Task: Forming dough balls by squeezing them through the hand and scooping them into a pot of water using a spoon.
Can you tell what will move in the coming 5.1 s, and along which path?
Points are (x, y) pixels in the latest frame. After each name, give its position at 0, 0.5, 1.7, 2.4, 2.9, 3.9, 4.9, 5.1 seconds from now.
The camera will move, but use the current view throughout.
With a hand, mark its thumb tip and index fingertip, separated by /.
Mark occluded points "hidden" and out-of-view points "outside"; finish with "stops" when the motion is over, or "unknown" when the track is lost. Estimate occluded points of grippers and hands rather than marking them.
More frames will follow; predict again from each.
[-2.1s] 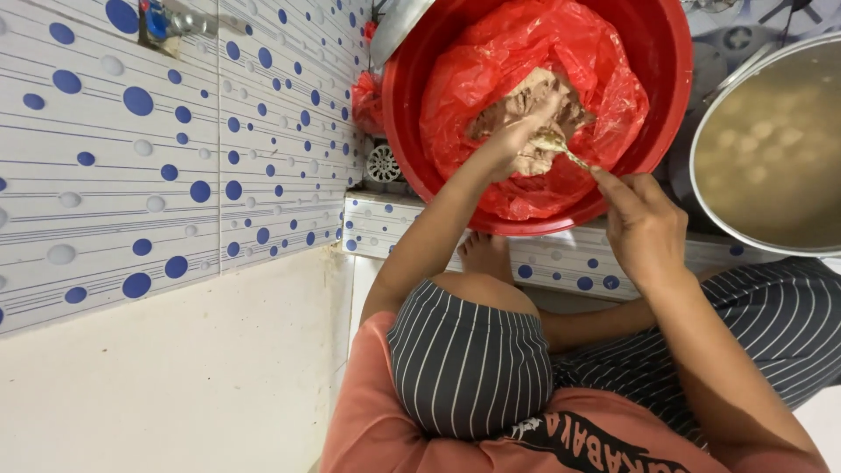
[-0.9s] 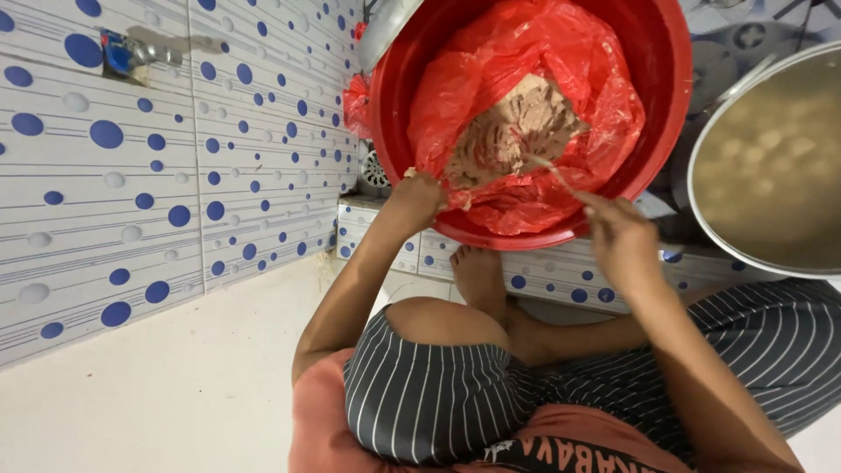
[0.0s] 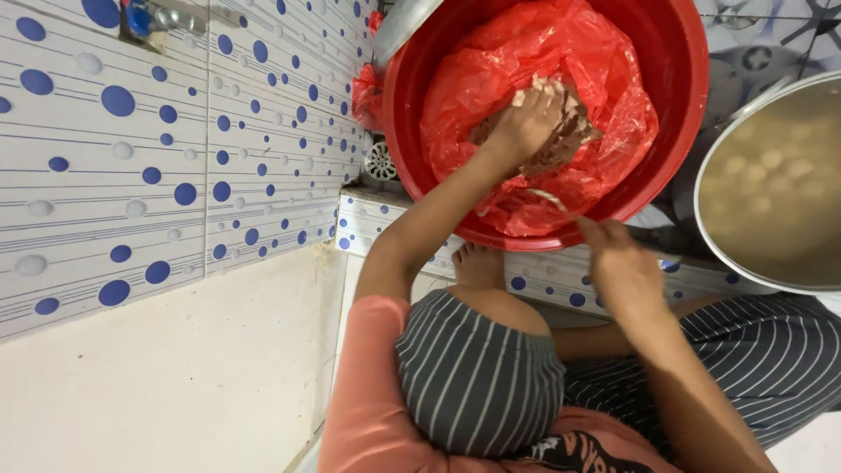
gold metal spoon: (557, 204) (599, 195) (604, 193) (637, 185) (642, 182) (644, 184) (668, 159) (660, 136)
mass of beige dough: (541, 127) (544, 129) (534, 132) (537, 135) (525, 134) (526, 144) (521, 143) (521, 136)
left hand: (544, 105)/(559, 92) (536, 129)/(553, 107) (536, 108)/(528, 101) (565, 130)/(550, 95) (570, 103)/(564, 113) (586, 107)/(569, 103) (566, 85)/(569, 119) (598, 126)/(589, 91)
right hand: (605, 263)/(583, 215) (645, 240)/(629, 216) (634, 237)/(628, 220) (661, 227)/(653, 215) (665, 226)/(659, 211) (666, 227)/(662, 213) (686, 210)/(682, 194) (692, 192)/(681, 170)

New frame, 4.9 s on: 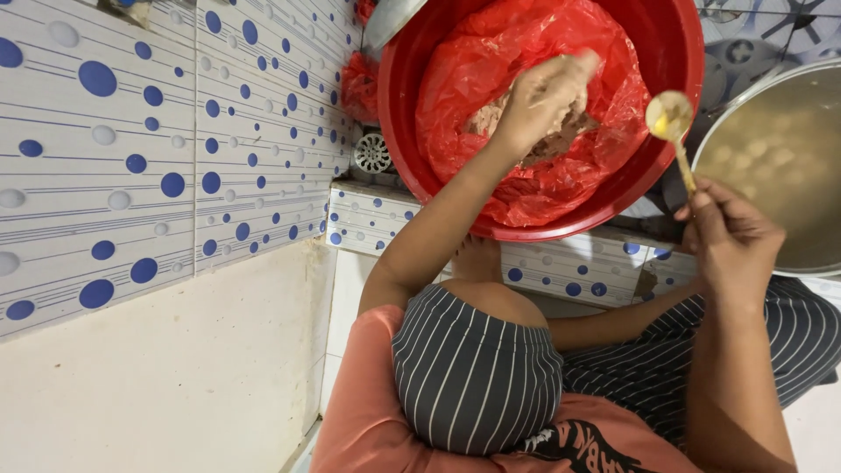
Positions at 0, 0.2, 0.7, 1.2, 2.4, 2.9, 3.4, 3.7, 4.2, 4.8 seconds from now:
gold metal spoon: (678, 143) (677, 117) (612, 100) (621, 150) (600, 169) (590, 198) (611, 196) (613, 193) (625, 188) (631, 183)
mass of beige dough: (541, 124) (539, 118) (526, 117) (530, 108) (531, 109) (537, 118) stops
beige dough ball: (562, 83) (566, 87) (567, 93) (605, 126) hidden hidden hidden hidden hidden hidden
left hand: (584, 65)/(582, 102) (612, 109)/(600, 73) (605, 115)/(595, 99) (581, 121)/(571, 128) (605, 149)/(608, 132) (555, 109)/(544, 100) (554, 118)/(552, 135) (581, 142)/(569, 123) (568, 122)/(569, 135) (563, 116)/(576, 108)
right hand: (696, 194)/(692, 178) (707, 174)/(697, 152) (667, 165)/(643, 129) (652, 189)/(642, 178) (624, 187)/(610, 178) (634, 227)/(614, 219) (645, 231)/(634, 218) (644, 229)/(632, 230) (656, 226)/(643, 223) (660, 223)/(648, 237)

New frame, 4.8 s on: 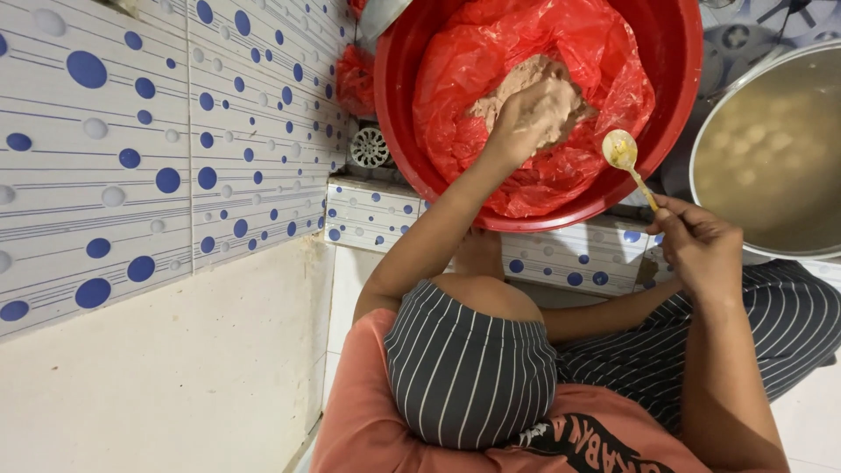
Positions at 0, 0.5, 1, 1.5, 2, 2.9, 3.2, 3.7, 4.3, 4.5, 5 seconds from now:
gold metal spoon: (632, 171) (638, 160) (629, 114) (590, 120) (654, 163) (777, 213) (765, 204) (806, 193) (822, 205) (819, 196) (822, 177)
beige dough ball: hidden (543, 105) (556, 108) (554, 105) (639, 136) hidden hidden hidden hidden hidden hidden
left hand: (562, 105)/(576, 96) (582, 124)/(574, 98) (593, 132)/(588, 104) (586, 129)/(581, 117) (536, 129)/(543, 128) (521, 134)/(536, 116) (517, 151)/(539, 123) (551, 129)/(546, 95) (518, 80)/(518, 48) (543, 98)/(534, 81) (569, 113)/(569, 98)
right hand: (663, 210)/(651, 225) (667, 203)/(657, 194) (665, 175)/(655, 147) (630, 176)/(619, 145) (678, 202)/(672, 190) (800, 241)/(791, 230) (791, 240)/(781, 222) (813, 237)/(810, 224) (812, 216)/(801, 233) (808, 218)/(818, 195) (807, 218)/(807, 198)

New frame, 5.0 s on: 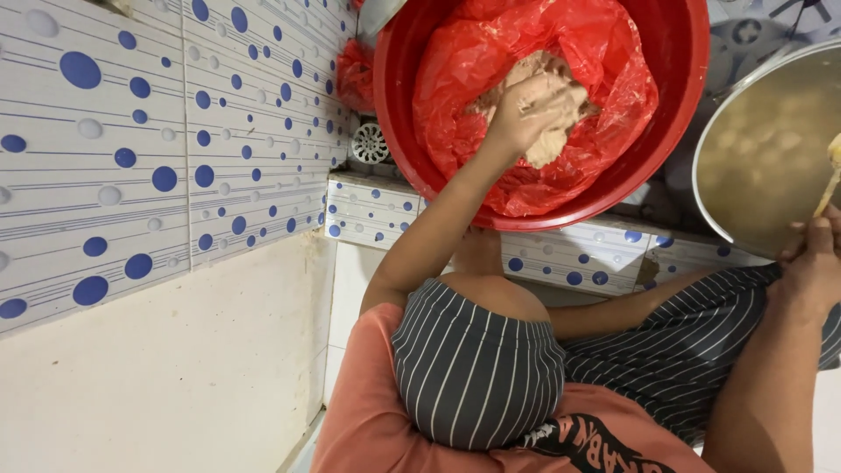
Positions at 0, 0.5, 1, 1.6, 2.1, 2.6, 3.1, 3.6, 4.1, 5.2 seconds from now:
gold metal spoon: (834, 177) (836, 175) (834, 175) (837, 177) (804, 107) (613, 84) (592, 116) (775, 151) (792, 127) (764, 178)
mass of beige dough: (541, 108) (537, 110) (536, 108) (534, 107) (538, 104) (533, 103) (530, 96) (535, 96) (530, 102) (551, 102)
beige dough ball: hidden (552, 88) (543, 93) (550, 93) (557, 93) (565, 93) (569, 97) (766, 126) hidden hidden
left hand: (572, 109)/(571, 94) (586, 104)/(576, 90) (581, 117)/(570, 95) (590, 116)/(580, 80) (582, 92)/(580, 96) (605, 116)/(589, 97) (579, 111)/(572, 105) (557, 120)/(563, 75) (511, 122)/(511, 114) (533, 111)/(542, 86)
right hand: (817, 220)/(818, 198) (815, 221)/(815, 199) (813, 221)/(813, 199) (819, 217)/(825, 203) (806, 172)/(808, 151) (678, 145)/(649, 111) (627, 156)/(617, 138) (799, 198)/(777, 203) (815, 179)/(801, 145) (797, 224)/(783, 198)

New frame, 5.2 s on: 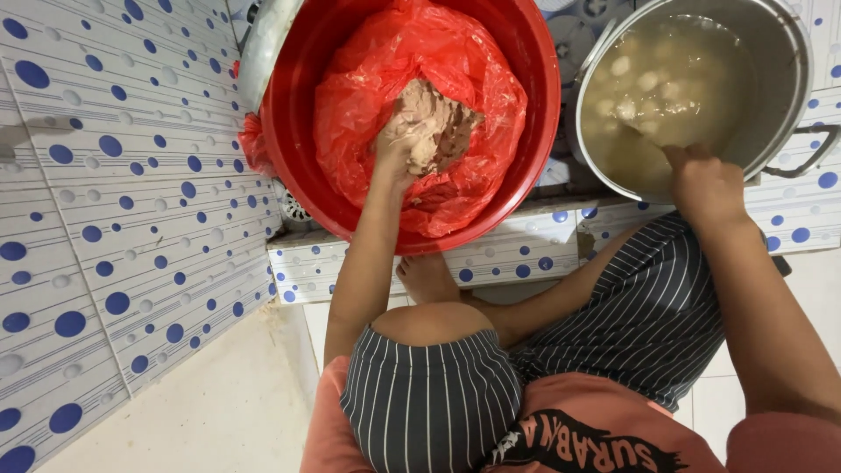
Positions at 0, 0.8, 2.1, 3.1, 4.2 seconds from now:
gold metal spoon: (644, 137) (656, 121) (723, 84) (479, 109) (567, 144)
mass of beige dough: (431, 127) (426, 131) (422, 136) (405, 133) (425, 125)
beige dough ball: hidden hidden hidden (423, 118) (543, 121)
left hand: (418, 140)/(418, 116) (434, 133)/(436, 107) (409, 105)/(423, 100) (464, 124)/(446, 101) (453, 127)/(445, 132)
right hand: (685, 170)/(667, 150) (672, 163)/(671, 149) (714, 127)/(712, 116) (531, 140)/(515, 132) (595, 172)/(594, 162)

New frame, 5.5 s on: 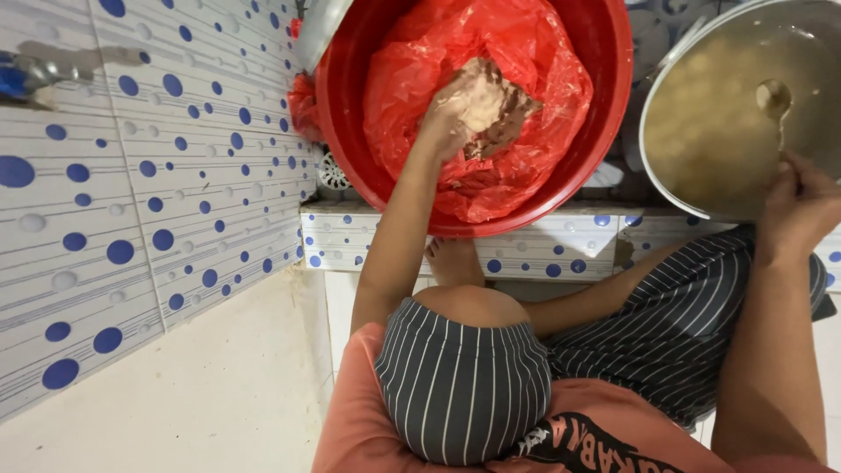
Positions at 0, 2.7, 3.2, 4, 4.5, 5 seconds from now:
gold metal spoon: (779, 121) (762, 74) (520, 91) (669, 111) (715, 71) (522, 159)
mass of beige dough: (486, 105) (475, 106) (469, 114) (482, 95) (484, 105) (477, 96)
beige dough ball: hidden hidden (479, 102) (651, 83) hidden hidden
left hand: (482, 97)/(486, 72) (489, 86)/(495, 76) (524, 113)/(510, 106) (494, 111)/(483, 126) (515, 112)/(508, 100) (527, 139)/(527, 126)
right hand: (786, 169)/(784, 146) (763, 143)/(749, 117) (586, 134)/(559, 119) (693, 152)/(690, 143) (730, 122)/(723, 119) (554, 175)/(545, 169)

